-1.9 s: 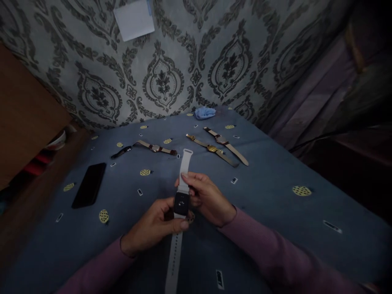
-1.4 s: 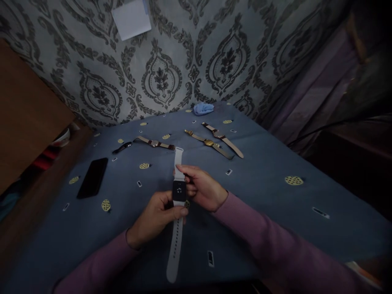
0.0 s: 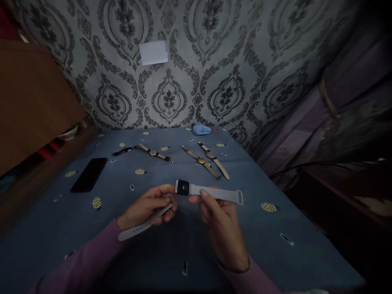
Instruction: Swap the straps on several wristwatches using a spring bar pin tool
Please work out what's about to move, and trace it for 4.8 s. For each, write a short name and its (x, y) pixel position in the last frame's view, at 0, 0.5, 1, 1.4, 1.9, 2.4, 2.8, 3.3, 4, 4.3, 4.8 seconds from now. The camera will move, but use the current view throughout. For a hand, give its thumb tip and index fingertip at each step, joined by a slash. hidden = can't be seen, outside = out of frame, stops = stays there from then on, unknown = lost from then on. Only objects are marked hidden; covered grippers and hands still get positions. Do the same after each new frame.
black square smartwatch case: (183, 188) (185, 185) (177, 190) (178, 192) (175, 189) (177, 194) (169, 189) (165, 183) (192, 232) (195, 237) (197, 234)
white perforated watch strap: (145, 226) (156, 210) stops
white watch strap with loop: (217, 194) (211, 190) (207, 185) (203, 171) (193, 165) (180, 161) (169, 160) (166, 155) (195, 188) (197, 194) (201, 198)
thin metal spring bar tool: hidden hidden hidden hidden hidden hidden hidden (187, 181) (219, 244) (219, 254) (230, 250)
left hand: (175, 199)/(178, 196) (173, 192)/(177, 191) (179, 189)/(179, 197) (181, 195)/(182, 200) (179, 184)/(183, 172) (180, 203)/(188, 179) (171, 196)/(177, 176) (169, 191)/(173, 171) (195, 249)/(204, 214) (198, 253)/(205, 219) (201, 247)/(206, 221)
right hand: (200, 187)/(193, 200) (196, 185)/(193, 198) (190, 183)/(190, 196) (190, 174)/(192, 184) (182, 170)/(185, 179) (178, 164)/(184, 178) (178, 188)/(179, 178) (183, 174)/(184, 174) (208, 242)/(206, 224) (216, 257)/(216, 250) (224, 243)/(218, 240)

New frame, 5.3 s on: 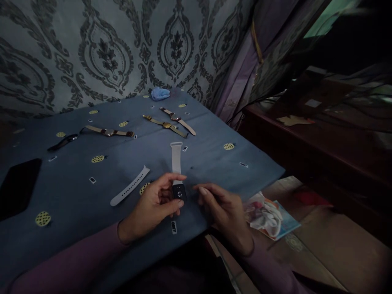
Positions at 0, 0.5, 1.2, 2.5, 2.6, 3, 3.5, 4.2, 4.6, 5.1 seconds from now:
white watch strap with loop: (176, 161) (177, 161) (178, 162) (182, 164) (182, 165) (182, 164) (189, 166) (180, 156) stops
thin metal spring bar tool: (201, 189) (196, 183) (196, 185) (192, 185) (192, 185) (192, 186) (198, 184) (207, 184) (207, 183) (204, 182)
left hand: (183, 203)/(186, 180) (184, 203)/(186, 181) (183, 202)/(187, 181) (183, 201)/(188, 185) (183, 201)/(187, 185) (182, 201)/(188, 186) (187, 203)/(192, 189) (189, 200)/(191, 181) (185, 207)/(190, 176) (179, 206)/(187, 174)
right hand: (197, 188)/(192, 192) (197, 177)/(192, 184) (196, 183)/(189, 187) (190, 183)/(187, 193) (189, 183)/(187, 193) (187, 185)/(185, 195) (197, 180)/(193, 190) (207, 181)/(198, 187) (207, 180)/(198, 186) (205, 177)/(196, 182)

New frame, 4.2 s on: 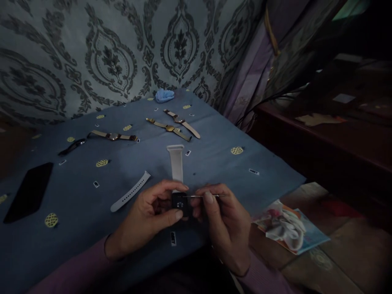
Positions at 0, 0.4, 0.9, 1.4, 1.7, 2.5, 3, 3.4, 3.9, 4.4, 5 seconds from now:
black square smartwatch case: (180, 204) (177, 204) (172, 203) (170, 201) (168, 202) (172, 201) (168, 206) stops
white watch strap with loop: (177, 164) (174, 161) (175, 164) (172, 162) (170, 169) (172, 160) (162, 161) (163, 163) stops
thin metal spring bar tool: (205, 196) (204, 196) (200, 195) (196, 195) (193, 194) (193, 188) (193, 195) (191, 202) stops
left hand: (186, 212)/(189, 191) (181, 220)/(187, 186) (173, 220)/(183, 185) (170, 218)/(180, 184) (171, 219)/(178, 187) (173, 201)/(181, 185) (174, 212)/(175, 184) (173, 217)/(174, 184) (172, 216)/(175, 187) stops
right hand: (205, 192)/(195, 198) (204, 192)/(194, 198) (201, 190)/(191, 194) (199, 190)/(189, 194) (197, 191)/(187, 195) (198, 183)/(188, 189) (199, 191)/(187, 196) (194, 198)/(182, 200) (192, 198)/(180, 201) stops

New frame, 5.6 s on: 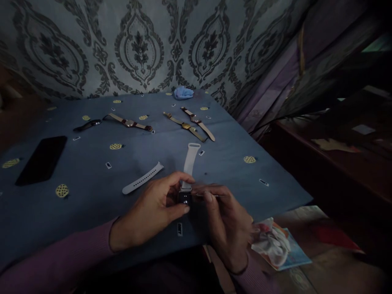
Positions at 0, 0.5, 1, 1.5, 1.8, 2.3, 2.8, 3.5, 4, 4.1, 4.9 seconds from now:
black square smartwatch case: (185, 200) (184, 203) (183, 206) (181, 207) (181, 206) (180, 207) (180, 207) (180, 207) (183, 210) (188, 204) (185, 192)
white watch strap with loop: (190, 162) (188, 169) (189, 171) (184, 171) (184, 172) (183, 172) (184, 172) (184, 172) (180, 174) (174, 170) (166, 157)
thin metal spring bar tool: (206, 194) (201, 197) (200, 197) (196, 199) (193, 198) (193, 200) (194, 200) (192, 200) (208, 201) (206, 195) (195, 182)
left hand: (187, 209)/(196, 186) (186, 211)/(194, 193) (185, 213)/(193, 194) (184, 213)/(189, 193) (183, 213)/(188, 195) (185, 213)/(188, 196) (183, 213)/(187, 194) (184, 213)/(188, 195) (182, 208)/(187, 194) (180, 195)/(186, 191) (178, 179)/(181, 178)
right hand: (206, 191)/(197, 196) (199, 194)/(192, 199) (196, 195)/(190, 201) (192, 198)/(187, 206) (190, 199)/(184, 207) (189, 198)/(184, 205) (192, 197)/(187, 206) (188, 197)/(184, 207) (210, 196)/(199, 194) (201, 195)/(192, 193) (180, 192)/(186, 182)

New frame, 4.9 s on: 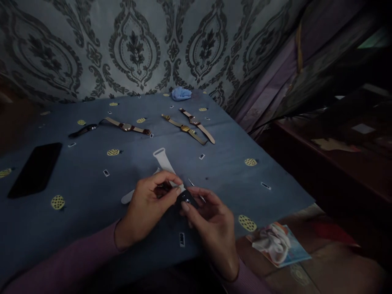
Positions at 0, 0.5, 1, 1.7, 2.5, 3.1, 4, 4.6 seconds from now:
black square smartwatch case: (186, 202) (190, 197) (181, 217) (184, 222) (182, 226) (182, 227) (181, 227) (182, 222)
white watch strap with loop: (166, 165) (166, 161) (179, 177) (181, 184) stops
thin metal spring bar tool: (197, 190) (199, 187) (210, 209) (199, 220) (197, 223) (195, 222) hidden hidden
left hand: (179, 188)/(182, 187) (181, 191)/(189, 176) (177, 202)/(191, 198) (175, 208)/(190, 205) (183, 229)/(194, 209) (182, 232)/(192, 213) (185, 235)/(191, 213) (184, 229)/(192, 210)
right hand: (182, 202)/(187, 190) (186, 201)/(190, 188) (194, 218)/(198, 205) (205, 219)/(189, 213) (202, 221)/(191, 223) (201, 219)/(190, 221) (192, 217)/(186, 228) (192, 218)/(185, 228)

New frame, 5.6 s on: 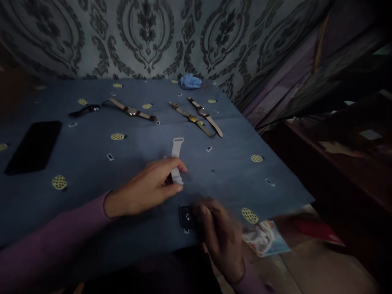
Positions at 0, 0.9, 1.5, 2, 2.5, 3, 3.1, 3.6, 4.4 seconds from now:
black square smartwatch case: (187, 217) (187, 217) (187, 217) (187, 217) (187, 217) (181, 202) (179, 203) (160, 183) (150, 159)
white perforated watch strap: (149, 173) (149, 173) (154, 171) (163, 159) (195, 138) (188, 136) (188, 138) (191, 140) (187, 145)
white watch strap with loop: (176, 160) (143, 148) stops
thin metal spring bar tool: hidden (200, 168) (169, 152) (167, 149) stops
left hand: (182, 185)/(186, 174) (132, 155)/(139, 151) (140, 178)/(138, 181) (150, 141)/(148, 132) (193, 231)/(178, 202) (175, 210)/(176, 205) (172, 209)/(173, 204) (155, 191)/(159, 185) (148, 171)/(152, 162)
right hand: (204, 206)/(196, 214) (192, 169)/(196, 184) (168, 148)/(167, 151) (164, 163)/(169, 170) (180, 144)/(185, 145) (176, 151)/(176, 144) (177, 151)/(175, 148) (177, 149)/(179, 150) (171, 159)/(173, 154)

